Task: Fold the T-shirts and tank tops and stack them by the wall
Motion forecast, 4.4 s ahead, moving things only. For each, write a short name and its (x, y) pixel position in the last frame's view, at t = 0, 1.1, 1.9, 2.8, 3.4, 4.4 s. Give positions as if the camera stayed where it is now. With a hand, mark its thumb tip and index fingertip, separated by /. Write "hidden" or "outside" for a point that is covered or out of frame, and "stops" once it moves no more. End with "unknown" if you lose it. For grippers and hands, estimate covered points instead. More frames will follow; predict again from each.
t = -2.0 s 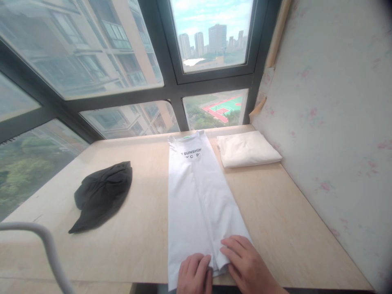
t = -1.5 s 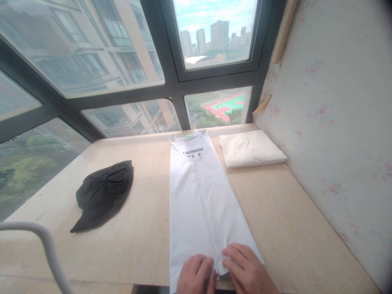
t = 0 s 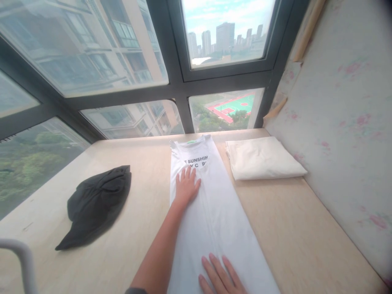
white T-shirt with black lettering: (205, 211) (207, 214) (205, 222) (205, 210) (206, 205) (208, 204)
left hand: (199, 180)/(195, 169) (204, 169)/(201, 167) (213, 265)/(214, 237) (181, 160)/(177, 155) (183, 158)/(179, 151) (221, 152)/(216, 145)
right hand: (208, 290)/(202, 279) (210, 293)/(206, 287) (253, 261)/(239, 252) (229, 249)/(218, 232) (230, 247)/(220, 232) (225, 254)/(218, 241)

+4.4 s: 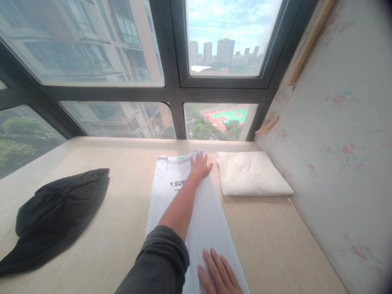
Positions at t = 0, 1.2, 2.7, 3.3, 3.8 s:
white T-shirt with black lettering: (193, 222) (191, 234) outside (192, 233) (192, 234)
left hand: (212, 164)/(208, 156) (187, 248)/(188, 227) outside (157, 223)/(159, 208) (161, 224)/(160, 212)
right hand: (207, 286)/(200, 269) (204, 250)/(198, 232) outside (224, 207)/(217, 194) (218, 206)/(217, 197)

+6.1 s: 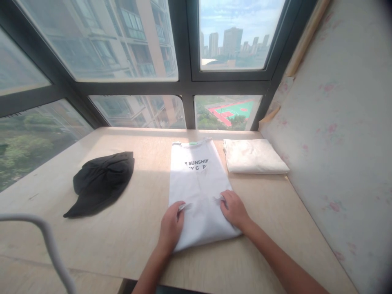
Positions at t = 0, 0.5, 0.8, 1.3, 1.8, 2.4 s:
white T-shirt with black lettering: (201, 196) (195, 167) (204, 203) (202, 207) (208, 214) (204, 198)
left hand: (182, 210)/(184, 205) (163, 187)/(166, 183) (171, 284)/(179, 287) (176, 293)/(189, 282) (166, 260)/(173, 250) (176, 186)/(178, 180)
right hand: (224, 202)/(220, 201) (232, 170)/(229, 167) (264, 257)/(252, 259) (264, 267)/(250, 266) (266, 232)/(256, 233) (233, 183)/(228, 173)

